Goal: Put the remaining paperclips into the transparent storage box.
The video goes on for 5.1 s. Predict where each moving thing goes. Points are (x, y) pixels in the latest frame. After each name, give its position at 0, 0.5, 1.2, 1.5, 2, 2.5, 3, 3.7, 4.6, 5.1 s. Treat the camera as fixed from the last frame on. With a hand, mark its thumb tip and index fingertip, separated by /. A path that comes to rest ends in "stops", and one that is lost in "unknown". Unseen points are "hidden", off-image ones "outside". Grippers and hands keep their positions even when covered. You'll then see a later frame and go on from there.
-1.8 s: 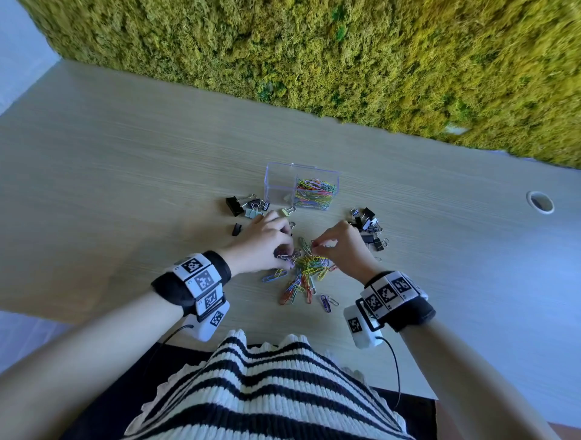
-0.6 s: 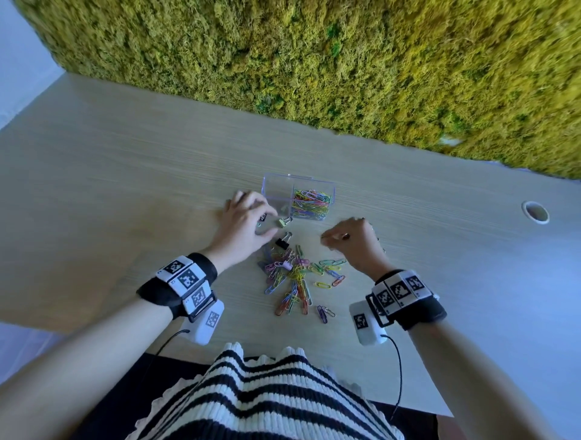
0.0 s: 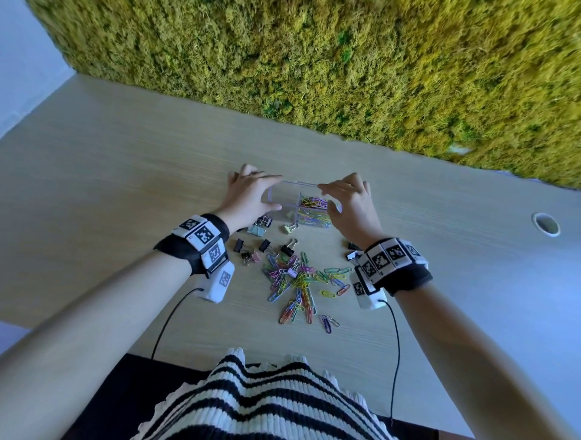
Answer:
pile of colored paperclips: (300, 285) (300, 285) (300, 285) (305, 291) (298, 288) (301, 292) (301, 292) (296, 289) (301, 297) (301, 297)
small purple binder clip: (291, 272) (291, 272) (293, 274) (281, 264) (260, 248) hidden hidden hidden hidden hidden
left hand: (281, 207)/(283, 174) (285, 218)/(286, 190) (293, 279)/(295, 270) (300, 283)/(292, 275) (258, 253)/(253, 245) (270, 284)/(276, 273) (285, 292)/(285, 270) (283, 263)/(279, 255) (289, 281)/(300, 267) (271, 270)/(270, 256)
right hand: (331, 203)/(321, 187) (345, 236)/(333, 216) (318, 279)/(318, 250) (324, 281)/(313, 259) (307, 286)/(302, 262) (319, 305)/(319, 266) (317, 286)/(326, 267) (290, 292)/(322, 288) (330, 215)/(331, 211) (335, 204)/(326, 199)

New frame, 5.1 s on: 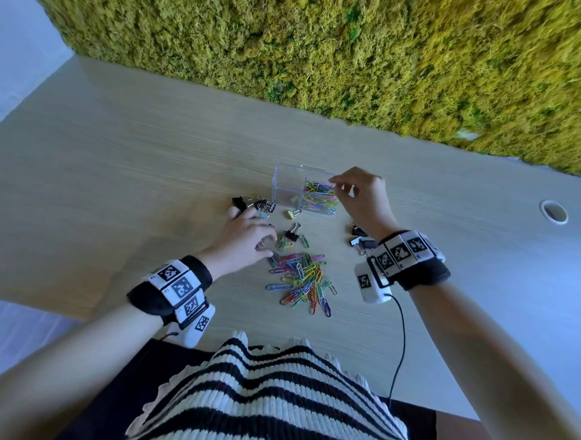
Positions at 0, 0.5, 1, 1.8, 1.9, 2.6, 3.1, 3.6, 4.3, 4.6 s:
left hand: (274, 255)/(273, 241) (291, 274)/(295, 262) (297, 274)/(297, 260) (280, 251)/(280, 243) (279, 251)/(283, 242) (278, 243)/(286, 230) (270, 245)/(278, 232) (284, 237)/(280, 234) (292, 278)/(297, 259) (277, 302)/(274, 259)
right hand: (339, 189)/(331, 183) (322, 266)/(300, 260) (315, 265)/(314, 260) (313, 264)/(307, 257) (314, 263)/(310, 255) (337, 175)/(335, 170) (347, 202)/(321, 178) (351, 284)/(352, 271) (329, 313)/(335, 268) (317, 283)/(330, 254)

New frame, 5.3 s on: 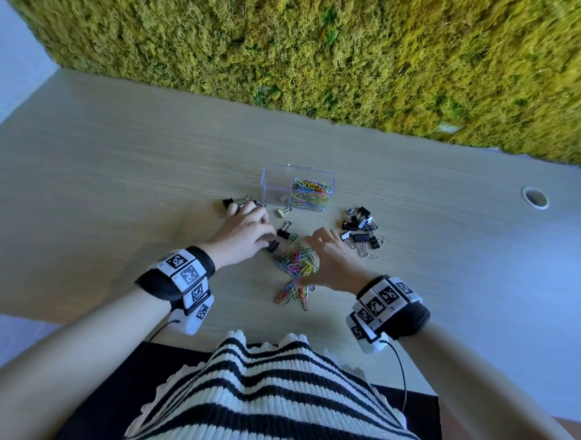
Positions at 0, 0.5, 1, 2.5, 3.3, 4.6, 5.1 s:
small black binder clip: (272, 246) (275, 250) (270, 243) hidden hidden hidden (261, 242)
left hand: (269, 245)/(272, 236) (272, 253)/(279, 242) (273, 253)/(269, 242) (272, 261)/(267, 251) (286, 294)/(286, 243) (295, 284)/(289, 228) (281, 270)/(274, 219)
right hand: (295, 284)/(305, 236) (296, 260)/(295, 249) (306, 252)/(305, 245) (377, 228)/(366, 224) (388, 270)/(375, 252) (301, 291)/(306, 241) (298, 284)/(279, 256)

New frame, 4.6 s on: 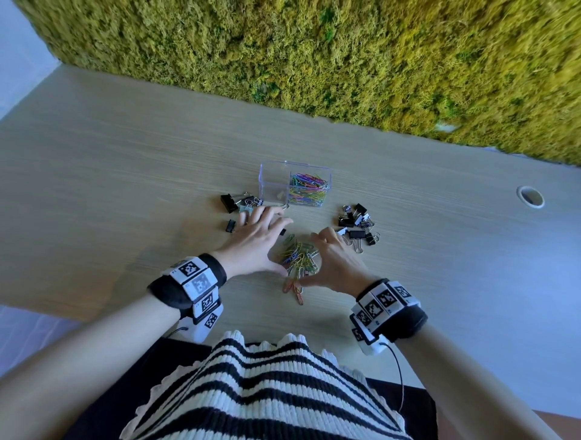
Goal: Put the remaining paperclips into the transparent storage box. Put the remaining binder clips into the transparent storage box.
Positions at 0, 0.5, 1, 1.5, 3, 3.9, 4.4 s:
left hand: (290, 278)/(286, 223) (278, 265)/(271, 214) (273, 257)/(270, 213) (272, 189)/(261, 143) (271, 190)/(267, 159) (281, 271)/(271, 255) (283, 268)/(274, 254)
right hand: (297, 286)/(302, 236) (293, 278)/(275, 251) (293, 254)/(294, 253) (321, 181)/(324, 176) (353, 212)/(337, 198) (307, 280)/(309, 238) (314, 252)/(311, 253)

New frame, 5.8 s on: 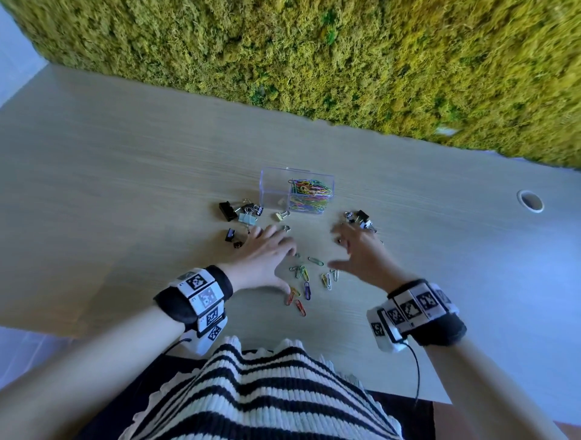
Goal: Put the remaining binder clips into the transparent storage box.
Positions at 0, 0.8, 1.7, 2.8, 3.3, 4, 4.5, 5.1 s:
pile of colored paperclips: (306, 277) (309, 270) (305, 264) (315, 273) stops
left hand: (293, 294)/(289, 254) (308, 287)/(297, 248) (302, 294)/(291, 249) (290, 277)/(293, 249) (296, 269)/(299, 250) (294, 265)/(287, 264) (315, 177)/(310, 178) (274, 186)/(285, 164)
right hand: (328, 265)/(330, 233) (307, 306)/(329, 279) (309, 281)/(310, 242) (317, 241)/(316, 240) (315, 187)/(313, 179) (336, 238)/(331, 231) (320, 279)/(317, 246) (322, 281)/(318, 262)

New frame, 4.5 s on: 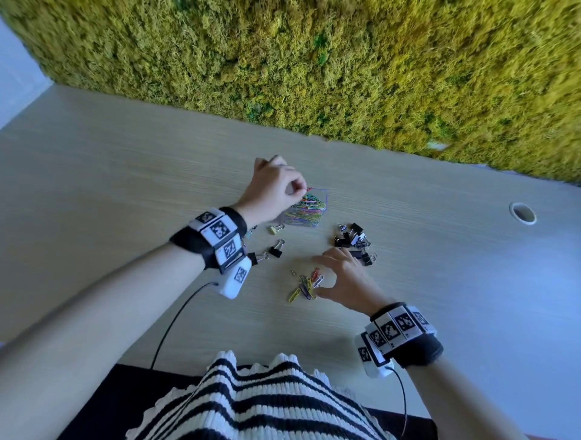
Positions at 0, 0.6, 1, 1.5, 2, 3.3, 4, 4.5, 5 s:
pile of colored paperclips: (306, 286) (306, 285) (304, 284) (301, 282) (296, 273) (307, 278) (303, 273) (317, 244) (316, 204)
left hand: (307, 191)/(303, 192) (268, 200)/(279, 178) (275, 205)/(284, 176) (291, 275)/(286, 253) (294, 293)/(285, 267) (296, 212)/(292, 212) (300, 279)/(285, 264) (291, 286)/(281, 287) (291, 246)/(284, 246)
right hand: (314, 292)/(311, 259) (316, 294)/(312, 275) (309, 291)/(302, 268) (302, 290)/(291, 264) (309, 271)/(307, 275) (314, 281)/(312, 281) (309, 273)/(305, 279) (317, 244)/(315, 247) (323, 207)/(319, 204)

